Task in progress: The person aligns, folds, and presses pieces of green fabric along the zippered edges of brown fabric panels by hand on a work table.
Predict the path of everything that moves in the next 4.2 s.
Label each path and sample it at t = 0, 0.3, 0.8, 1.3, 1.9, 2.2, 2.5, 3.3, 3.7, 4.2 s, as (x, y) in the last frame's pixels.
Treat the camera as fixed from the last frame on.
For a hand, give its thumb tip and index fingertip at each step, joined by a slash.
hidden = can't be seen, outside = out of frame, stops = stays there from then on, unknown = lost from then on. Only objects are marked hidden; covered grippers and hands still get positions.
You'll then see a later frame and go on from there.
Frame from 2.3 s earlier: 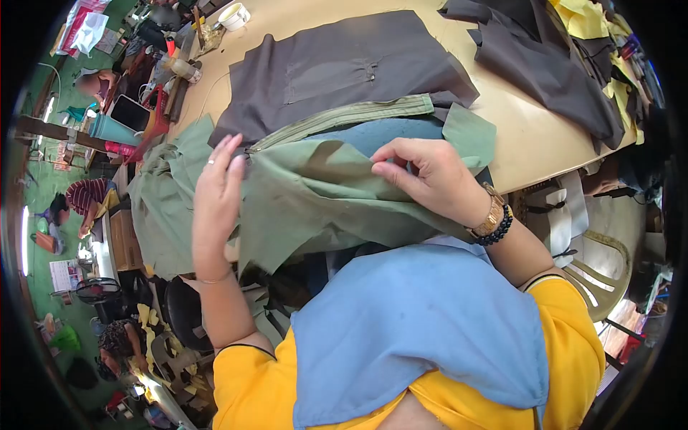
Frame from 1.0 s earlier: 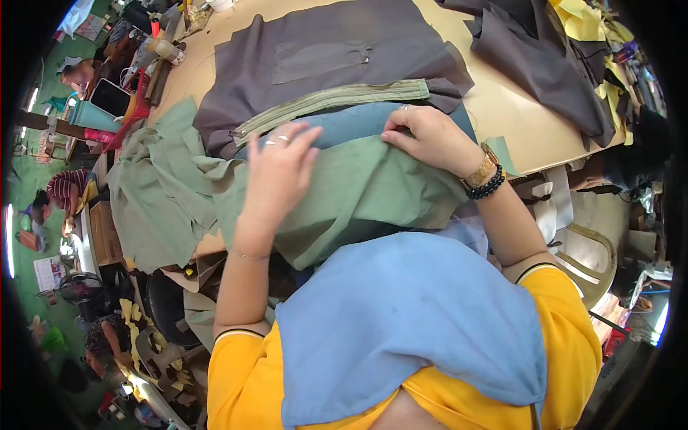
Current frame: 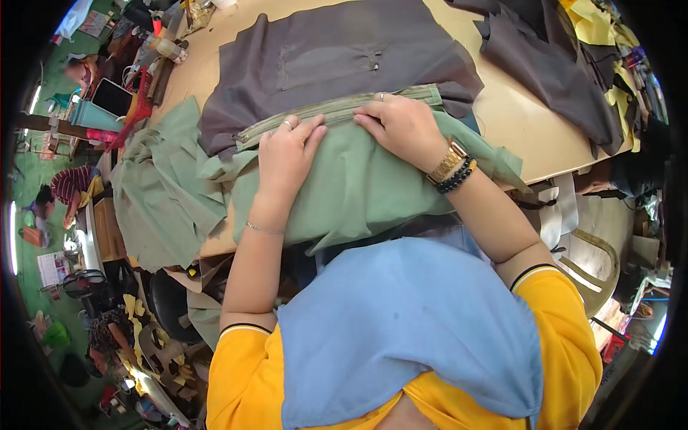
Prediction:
green fabric piece: (353, 181) (365, 207) (366, 204) (366, 203) (364, 202) (364, 202) (365, 202) (381, 199) (387, 195) (391, 194)
left hand: (323, 131)/(319, 119) (339, 174)/(337, 165) (335, 169)/(327, 164) (332, 165)/(324, 160) (327, 165)/(318, 164) (328, 166)/(318, 164) (329, 165)/(320, 166) (382, 206)/(365, 164) (394, 210)/(374, 160) (406, 203)/(387, 157)
right hand: (359, 121)/(365, 116) (380, 162)/(386, 156) (379, 160)/(386, 155) (380, 158)/(386, 155) (380, 156)/(387, 154) (381, 157)/(384, 154) (379, 156)/(385, 153) (396, 158)/(402, 152) (413, 150)/(419, 148) (409, 149)/(418, 144)

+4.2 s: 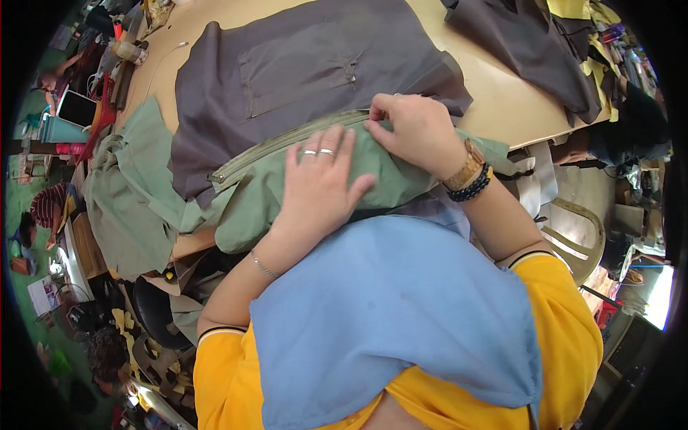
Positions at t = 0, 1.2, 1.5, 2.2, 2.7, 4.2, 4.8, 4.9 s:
green fabric piece: (355, 172) (369, 169) (369, 164) (362, 167) (364, 167) (304, 192) stops
left hand: (371, 179)/(348, 133) (397, 182)/(380, 124) (406, 181)/(381, 121) (404, 178)/(382, 120) (411, 177)/(392, 116) (213, 184)/(209, 171) (214, 177)/(209, 175) (213, 172)/(208, 167)
right hand: (371, 123)/(380, 117) (404, 116)/(412, 113) (411, 117)/(413, 113) (426, 115)/(428, 112) (426, 110)/(430, 107) (308, 169)/(303, 152) (311, 168)/(305, 151) (314, 153)/(305, 134)

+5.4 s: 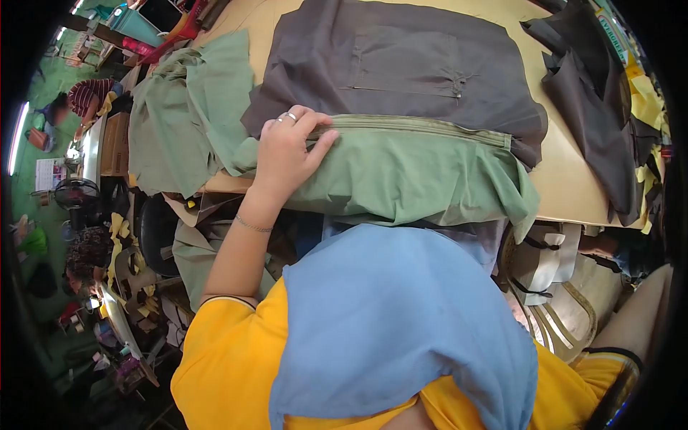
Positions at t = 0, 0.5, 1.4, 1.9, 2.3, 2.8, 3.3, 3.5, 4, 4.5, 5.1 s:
green fabric piece: (387, 177) (397, 175) (397, 175) (397, 175) (397, 175) (397, 175) (397, 175) (387, 174) (389, 175) (385, 177) (373, 177)
left hand: (332, 134)/(325, 125) (333, 124)/(328, 104) unknown
right hand: (582, 140)/(583, 115) (572, 142)/(573, 114) (564, 134)/(563, 101) (567, 127)/(565, 93) (567, 117)/(564, 82) (569, 114)/(565, 79) (553, 126)/(552, 79) (398, 167)/(396, 134) (391, 166)/(394, 140) (390, 170)/(389, 140) (386, 169)/(381, 131)

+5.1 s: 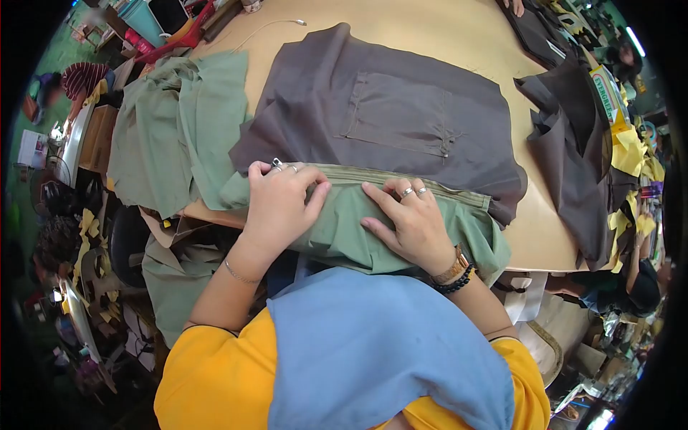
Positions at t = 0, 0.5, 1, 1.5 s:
green fabric piece: (355, 228) (342, 228) (343, 231) (325, 231)
left hand: (325, 185)/(317, 186) (322, 182)/(314, 183) (325, 184)/(316, 183) (247, 189)/(244, 174)
right hand: (368, 221)/(368, 185) (367, 221)/(368, 185) (347, 222)/(346, 186) (351, 216)/(349, 186)

